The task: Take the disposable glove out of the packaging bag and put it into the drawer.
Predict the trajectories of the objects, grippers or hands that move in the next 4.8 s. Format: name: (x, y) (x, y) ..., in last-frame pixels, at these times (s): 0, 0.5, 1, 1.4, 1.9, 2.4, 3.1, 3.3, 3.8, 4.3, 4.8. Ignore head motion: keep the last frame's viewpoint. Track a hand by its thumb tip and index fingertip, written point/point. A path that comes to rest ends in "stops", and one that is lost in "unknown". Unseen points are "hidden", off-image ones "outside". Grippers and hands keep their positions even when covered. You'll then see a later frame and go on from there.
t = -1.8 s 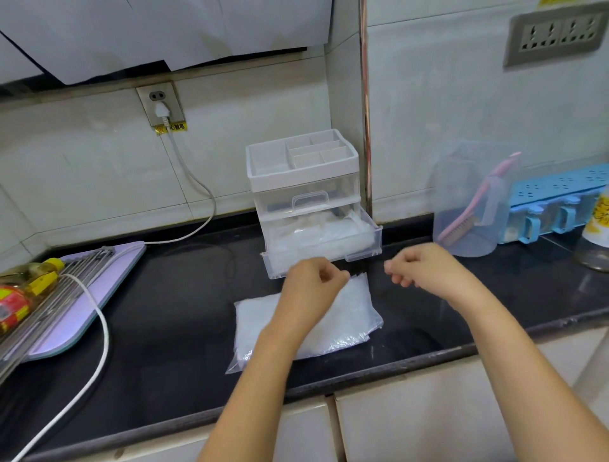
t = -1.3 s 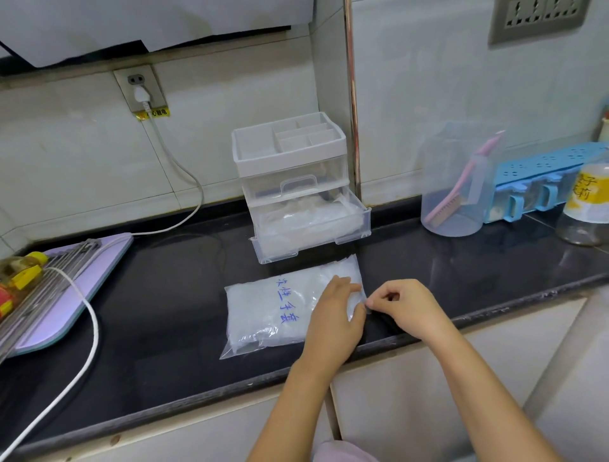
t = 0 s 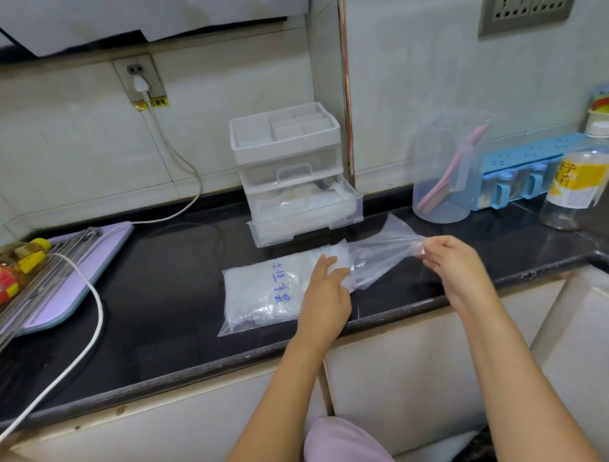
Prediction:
clear disposable plastic glove: (383, 251) (386, 254) (417, 226) (380, 218) (292, 138) (313, 188) (300, 213) (302, 218) (303, 209) hidden hidden
left hand: (336, 281)/(347, 264) (338, 282)/(351, 269) (371, 217)/(354, 194) (339, 224)/(336, 224) (267, 122)/(258, 125) (291, 207)/(287, 203) (301, 178)/(300, 200) (295, 209)/(293, 211) (301, 215)/(286, 215) (297, 195)/(285, 199) (343, 257)/(343, 247)
right hand: (423, 244)/(417, 245) (384, 235)/(384, 216) (400, 193)/(363, 152) (381, 187)/(364, 167) (315, 125)/(314, 118) (353, 174)/(337, 181) (313, 213)/(301, 204) (314, 214)/(296, 204) (321, 200)/(317, 200) (328, 172)/(328, 183) (354, 247)/(367, 259)

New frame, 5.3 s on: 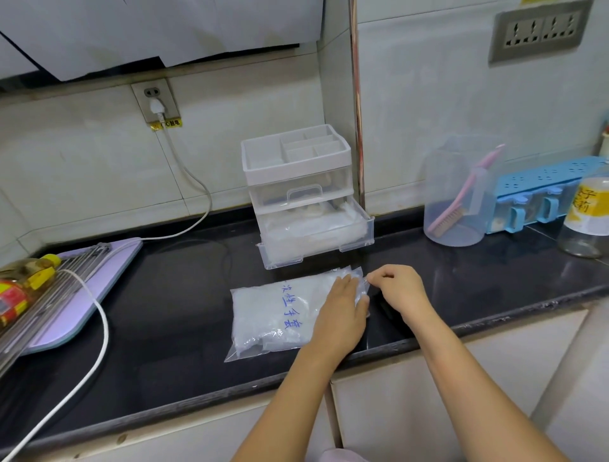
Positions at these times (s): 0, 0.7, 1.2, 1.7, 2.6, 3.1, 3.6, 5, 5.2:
clear disposable plastic glove: (363, 283) (430, 244) (448, 271) (358, 244) (319, 211) (318, 232) (309, 233) hidden hidden
left hand: (364, 294)/(355, 271) (359, 271)/(356, 265) (415, 257)/(416, 256) (316, 230)/(311, 232) (289, 229)/(300, 221) (294, 234)/(305, 233) (313, 225)/(305, 240) (309, 230)/(294, 224) (303, 210)/(298, 220)
right hand: (371, 274)/(364, 277) (453, 172)/(450, 189) (377, 179)/(386, 191) (373, 202)/(372, 196) (354, 201)/(349, 203) (327, 219)/(309, 229) (316, 223)/(307, 230) (328, 200)/(328, 208) (351, 208)/(353, 224)

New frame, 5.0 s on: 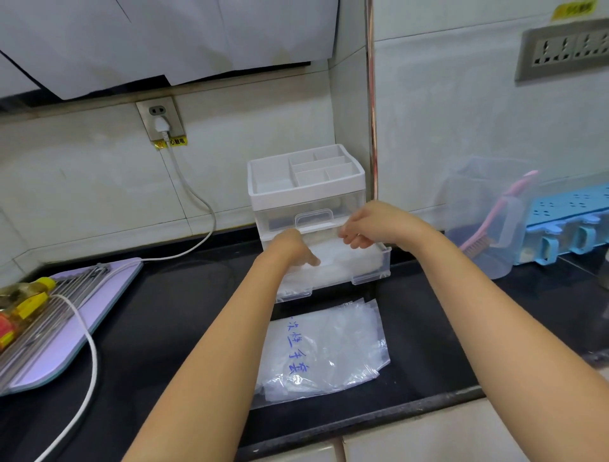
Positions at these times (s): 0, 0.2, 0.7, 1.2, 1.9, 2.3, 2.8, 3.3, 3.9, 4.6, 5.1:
clear disposable plastic glove: hidden hidden hidden hidden (385, 337) (423, 323) (530, 351) (425, 332) (357, 304) (311, 227) (332, 246)
left hand: (319, 260)/(302, 253) (314, 241)/(308, 253) (372, 336)/(374, 315) (372, 347)/(367, 316) (363, 363)/(374, 308) (361, 364)/(373, 320) (384, 313)/(379, 299) (458, 288)/(394, 254) (334, 266)/(352, 260) (285, 195)/(277, 197) (325, 241)/(316, 254)
right hand: (341, 230)/(341, 238) (368, 241)/(370, 259) (370, 314)/(370, 326) (387, 316)/(381, 320) (392, 348)/(388, 329) (467, 327)/(456, 307) (529, 263)/(495, 270) (402, 222)/(384, 218) (348, 250)/(344, 242) (339, 202)/(356, 213) (350, 221)/(358, 225)

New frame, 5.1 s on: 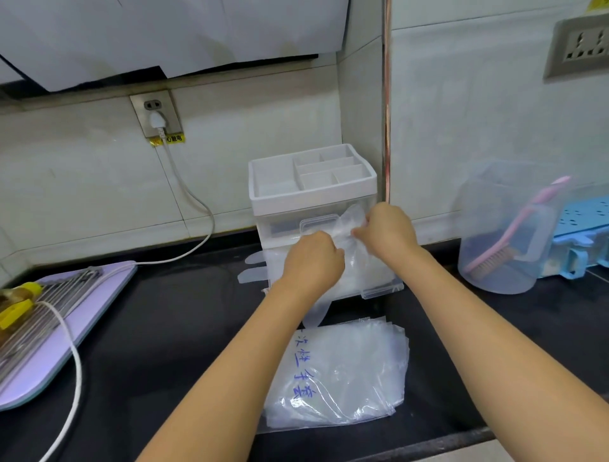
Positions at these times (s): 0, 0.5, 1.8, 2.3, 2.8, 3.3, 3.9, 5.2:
clear disposable plastic glove: (341, 255) (342, 263) (332, 269) hidden hidden hidden hidden hidden
clear disposable plastic glove: hidden hidden hidden hidden hidden (400, 346) (468, 357) (376, 266)
left hand: (333, 250)/(323, 265) (337, 275)/(322, 250) (308, 280)/(304, 260) (354, 292)/(352, 304) (400, 360)/(405, 335) (402, 357)/(388, 325) (393, 360)/(391, 338) (324, 260)/(313, 264)
right hand: (359, 228)/(369, 233) (359, 226)/(356, 227) (347, 243)/(343, 245) (402, 280)/(405, 302) (394, 333)/(393, 328) (413, 330)/(405, 332) (532, 306)/(514, 310) (412, 195)/(413, 202)

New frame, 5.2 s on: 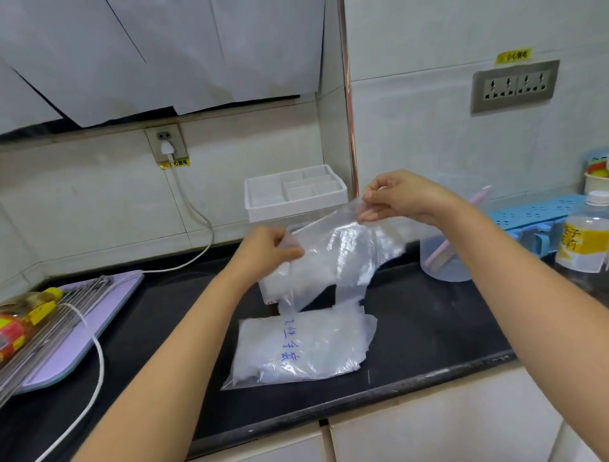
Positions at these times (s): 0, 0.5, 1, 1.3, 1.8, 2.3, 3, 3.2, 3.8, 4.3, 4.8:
clear disposable plastic glove: (341, 252) (312, 203) (324, 246) (315, 265) (316, 265) (310, 262) hidden hidden hidden hidden hidden
clear disposable plastic glove: hidden hidden hidden hidden hidden hidden hidden hidden (364, 323) (384, 309) (405, 292)
left hand: (303, 250)/(295, 253) (286, 221)/(280, 221) (292, 268)/(289, 270) (295, 270)/(294, 273) (305, 262)/(306, 267) (303, 275)/(290, 270) (308, 245)/(297, 260) (339, 288)/(337, 298) (364, 330)/(365, 308) (361, 330)/(363, 329) (334, 302)/(341, 294)
right hand: (364, 200)/(365, 204) (350, 213)/(347, 208) (360, 224)/(343, 233) (336, 248)/(311, 256) (323, 267)/(306, 257) (326, 253)/(325, 252) (363, 272)/(370, 284) (364, 302)/(375, 313) (369, 317)/(371, 330) (410, 270)/(402, 278) (389, 216)/(391, 227)

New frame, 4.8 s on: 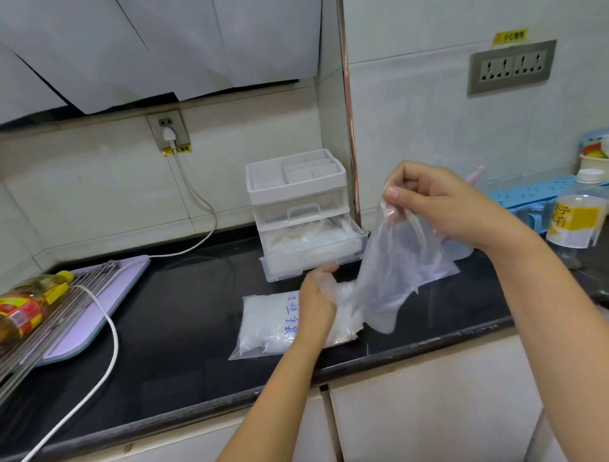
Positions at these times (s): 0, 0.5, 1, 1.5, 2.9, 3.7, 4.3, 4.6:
clear disposable plastic glove: (398, 262) (397, 285) (387, 283) (334, 237) (312, 249) (311, 245) hidden hidden
left hand: (333, 279)/(340, 271) (377, 252)/(381, 245) (351, 275)/(341, 267) (305, 228)/(301, 230) (310, 238)/(297, 255) (301, 253)/(295, 253) (309, 228)/(299, 231) (314, 252)/(312, 260)
right hand: (384, 191)/(385, 202) (354, 216)/(352, 225) (364, 230)/(366, 230) (343, 199)/(343, 197) (326, 243)/(303, 242) (332, 235)/(330, 244) (329, 216)/(335, 229) (340, 261)/(346, 270)

